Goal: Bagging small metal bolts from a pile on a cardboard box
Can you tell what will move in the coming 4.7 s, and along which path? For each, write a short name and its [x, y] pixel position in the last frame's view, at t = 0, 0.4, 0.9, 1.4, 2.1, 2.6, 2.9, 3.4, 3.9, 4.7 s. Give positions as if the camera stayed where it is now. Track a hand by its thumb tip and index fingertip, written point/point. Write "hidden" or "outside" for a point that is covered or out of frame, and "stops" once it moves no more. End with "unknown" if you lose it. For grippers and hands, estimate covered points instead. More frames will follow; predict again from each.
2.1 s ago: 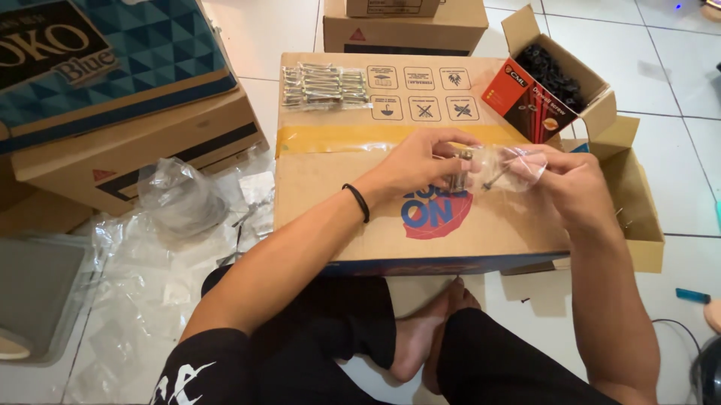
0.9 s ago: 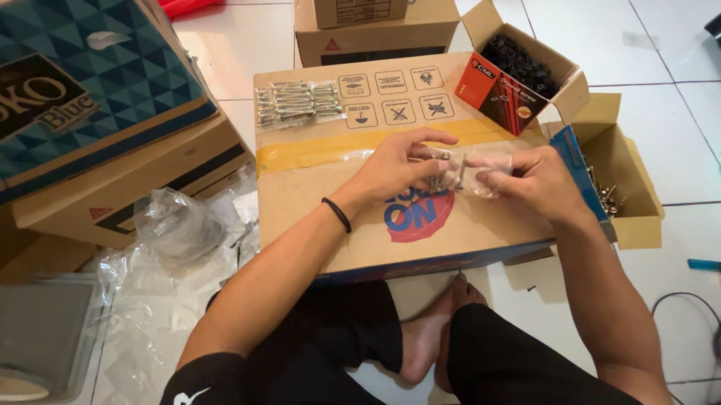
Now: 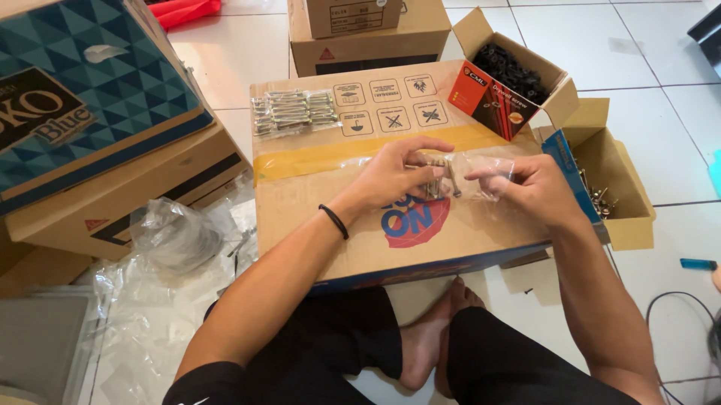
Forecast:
left hand: [440, 172]/[450, 145] [440, 173]/[449, 147] [443, 173]/[447, 152] [445, 173]/[449, 150] [442, 172]/[448, 152] [442, 169]/[447, 149] [442, 168]/[446, 144] [449, 178]/[455, 152] [446, 173]/[456, 160] [444, 174]/[451, 149]
right hand: [485, 186]/[472, 173] [480, 201]/[467, 204] [479, 206]/[479, 222] [492, 198]/[480, 202] [459, 205]/[458, 204] [472, 204]/[449, 195] [488, 193]/[464, 189] [467, 212]/[447, 198] [469, 219]/[453, 209] [476, 206]/[464, 194]

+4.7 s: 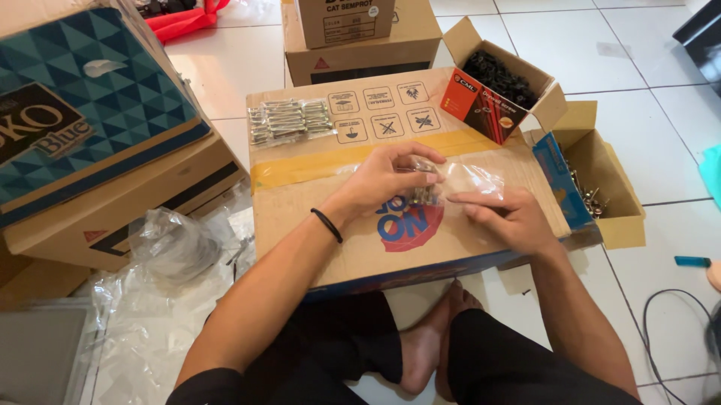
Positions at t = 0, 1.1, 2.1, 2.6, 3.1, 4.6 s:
clear plastic bag of bolts: [448, 183] [442, 177] [442, 177] [442, 174] [436, 173] [447, 172]
small metal bolt: hidden hidden hidden hidden [593, 164] [506, 152]
left hand: [437, 180]/[443, 156] [431, 171]/[431, 156] [428, 172]/[429, 154] stops
right hand: [470, 211]/[457, 200] [575, 197]/[574, 196] [573, 198]/[581, 203] [561, 189]/[566, 191] [602, 160]/[598, 160] [516, 144]/[540, 140]

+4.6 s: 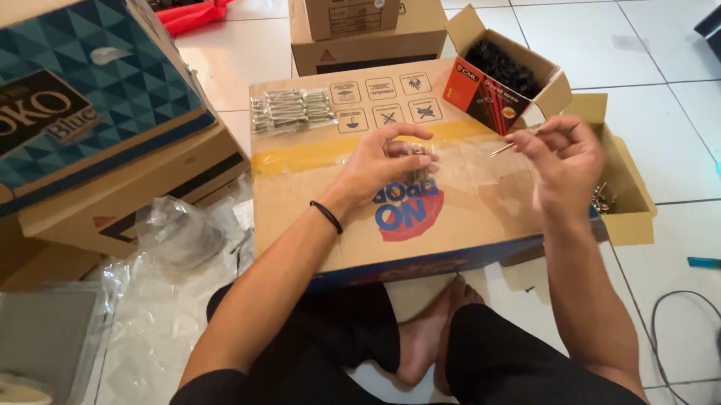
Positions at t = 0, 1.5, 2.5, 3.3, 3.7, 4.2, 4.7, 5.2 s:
clear plastic bag of bolts: [448, 164] [440, 172] [440, 177] stops
small metal bolt: [509, 145] [437, 172] [440, 182] hidden hidden hidden hidden hidden
left hand: [430, 163]/[431, 143] [433, 168]/[433, 136] [437, 185]/[442, 150] stops
right hand: [520, 137]/[545, 132] [453, 180]/[450, 164] [457, 188]/[454, 166] [451, 190]/[446, 174] [456, 194]/[448, 176] [455, 195]/[447, 176] [457, 192]/[450, 173] [460, 192]/[452, 172]

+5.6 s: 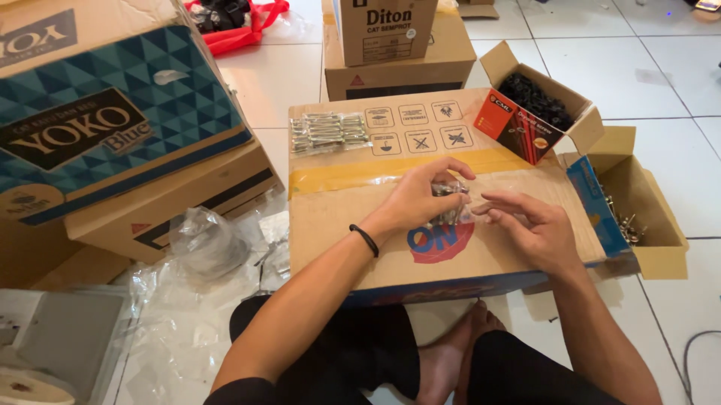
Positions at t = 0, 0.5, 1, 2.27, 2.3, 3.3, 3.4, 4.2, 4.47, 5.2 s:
clear plastic bag of bolts: [464, 202] [466, 207] [463, 206] [478, 197] [478, 197] [474, 184] [477, 180] [482, 186] [485, 191] [491, 192]
small metal bolt: hidden hidden hidden hidden hidden hidden hidden [624, 191] [677, 178] [539, 201]
left hand: [467, 203]/[473, 177] [471, 204]/[479, 179] [470, 203]/[478, 182] [469, 203]/[473, 185] [470, 202]/[473, 184] [445, 156]/[463, 176] [448, 159]/[465, 177] [457, 191]/[465, 181] [462, 192]/[468, 185] [467, 198]/[471, 181]
right hand: [492, 213]/[485, 193] [497, 213]/[484, 192] [488, 220]/[478, 193] [508, 204]/[494, 198] [509, 205]/[495, 199] [598, 217]/[602, 213] [600, 217]/[601, 210] [629, 197]/[630, 200] [668, 186]/[667, 190] [541, 206]/[540, 196]

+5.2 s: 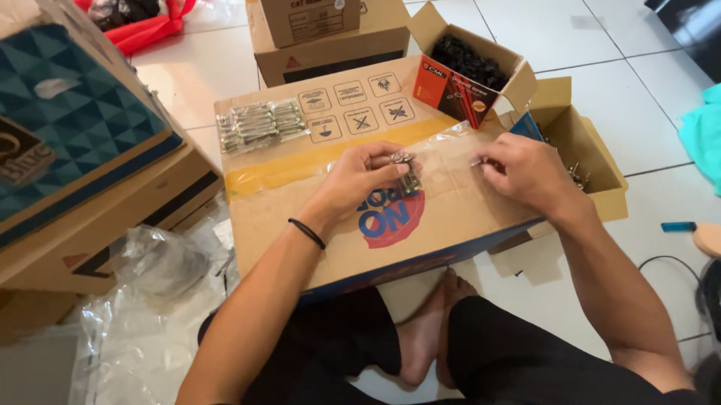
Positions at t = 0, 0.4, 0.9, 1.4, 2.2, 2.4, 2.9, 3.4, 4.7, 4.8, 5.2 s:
small metal bolt: [480, 162] [493, 131] [501, 143] [465, 159] [481, 150] [488, 291] [516, 285] [530, 283] hidden hidden hidden
right hand: [483, 167]/[482, 157] [495, 125]/[505, 114] [511, 131]/[521, 120] [480, 164]/[481, 146] [488, 144]/[490, 132] [481, 201]/[481, 179] [534, 275]/[551, 262] [513, 278]/[525, 271] [542, 31]/[568, 29] unknown

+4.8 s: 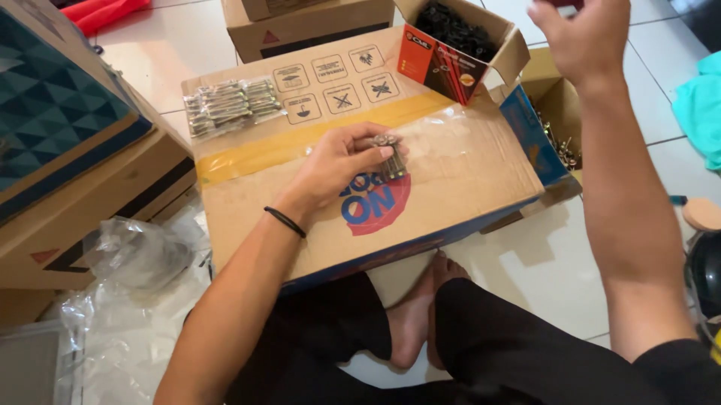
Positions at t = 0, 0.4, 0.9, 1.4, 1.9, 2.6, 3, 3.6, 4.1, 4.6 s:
small metal bolt: hidden hidden hidden hidden [481, 128] [464, 127] [434, 150] [419, 160] [412, 156] [407, 158]

